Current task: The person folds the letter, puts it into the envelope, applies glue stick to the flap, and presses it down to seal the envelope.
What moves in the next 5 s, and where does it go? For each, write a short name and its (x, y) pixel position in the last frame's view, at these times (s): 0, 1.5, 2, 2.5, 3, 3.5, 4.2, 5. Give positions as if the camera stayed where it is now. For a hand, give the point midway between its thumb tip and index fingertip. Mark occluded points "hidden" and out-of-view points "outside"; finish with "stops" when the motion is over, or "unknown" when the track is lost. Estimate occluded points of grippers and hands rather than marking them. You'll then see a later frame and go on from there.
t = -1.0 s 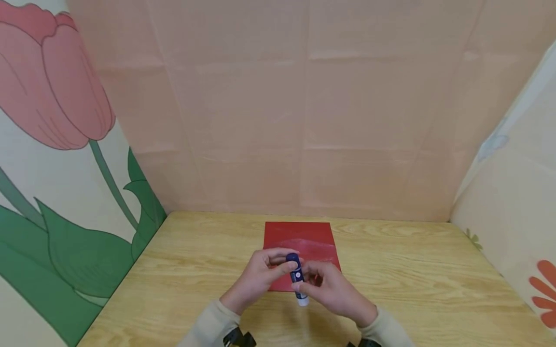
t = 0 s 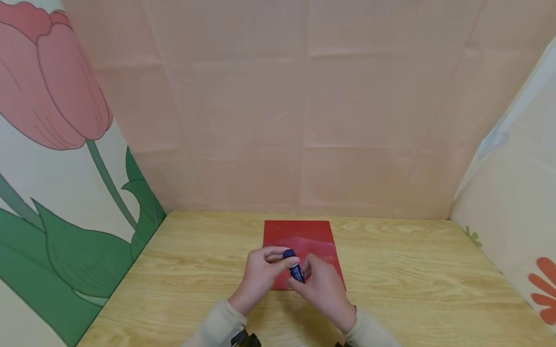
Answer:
blue and white glue stick: (297, 275) (300, 261) (302, 255) (293, 246) (273, 244) (265, 247) (278, 250) (300, 251)
dark blue glue stick cap: (289, 254) (260, 248) (239, 261) stops
left hand: (306, 254) (276, 249) (253, 264) (268, 263) (292, 294) stops
right hand: (305, 278) (308, 267) (308, 259) (298, 249) (279, 247) (272, 250) (284, 253) (306, 255)

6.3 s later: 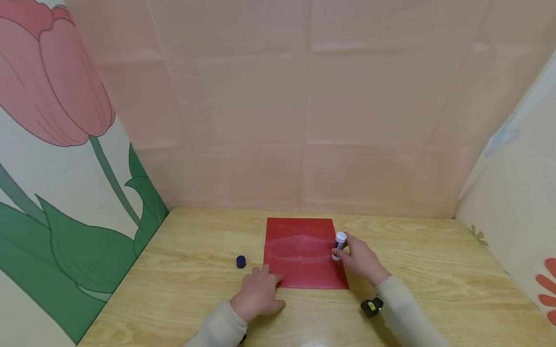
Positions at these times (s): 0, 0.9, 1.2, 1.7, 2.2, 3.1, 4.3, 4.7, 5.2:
blue and white glue stick: (339, 246) (301, 252) (312, 249) (329, 239) (332, 237) (331, 239) (300, 268) (299, 271) (303, 271)
dark blue glue stick cap: (241, 261) (241, 261) (241, 261) (241, 261) (243, 260) (240, 259) (274, 253) (281, 256) (284, 260)
left hand: (294, 294) (295, 294) (295, 293) (291, 282) (262, 256) (252, 262) (284, 253) (290, 256) (294, 260)
right hand: (345, 249) (308, 255) (318, 253) (335, 242) (342, 241) (341, 239) (307, 267) (303, 271) (305, 271)

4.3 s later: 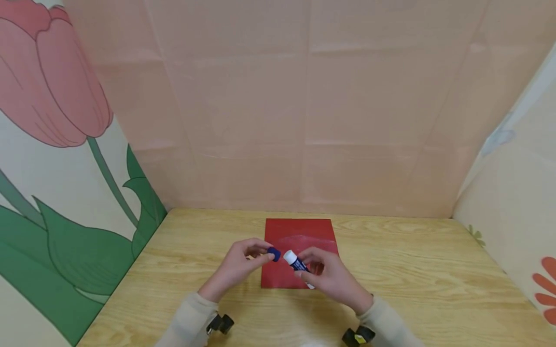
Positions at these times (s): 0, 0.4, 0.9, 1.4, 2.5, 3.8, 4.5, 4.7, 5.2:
blue and white glue stick: (299, 268) (298, 272) (302, 271) (301, 274) (303, 287) (362, 251) stops
dark blue glue stick cap: (274, 254) (280, 256) (283, 261) (285, 262) (292, 273) (366, 243) stops
left hand: (283, 253) (289, 257) (293, 261) (294, 262) (302, 272) (286, 257) (288, 268) (289, 271) (291, 272)
right hand: (306, 267) (302, 271) (304, 272) (304, 273) (305, 285) (372, 251) (360, 279) (338, 270) (299, 272)

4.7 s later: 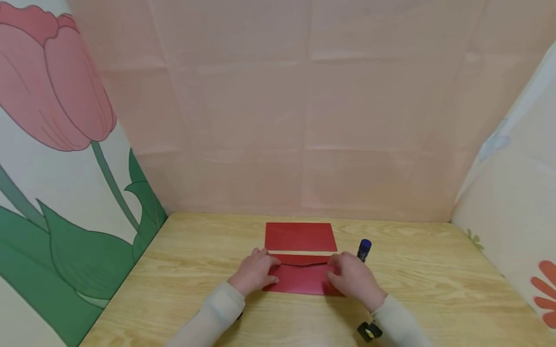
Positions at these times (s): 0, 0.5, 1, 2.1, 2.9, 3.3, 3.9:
right hand: (339, 273) (299, 276) (300, 279) (317, 279) (340, 278) (339, 274) (338, 272)

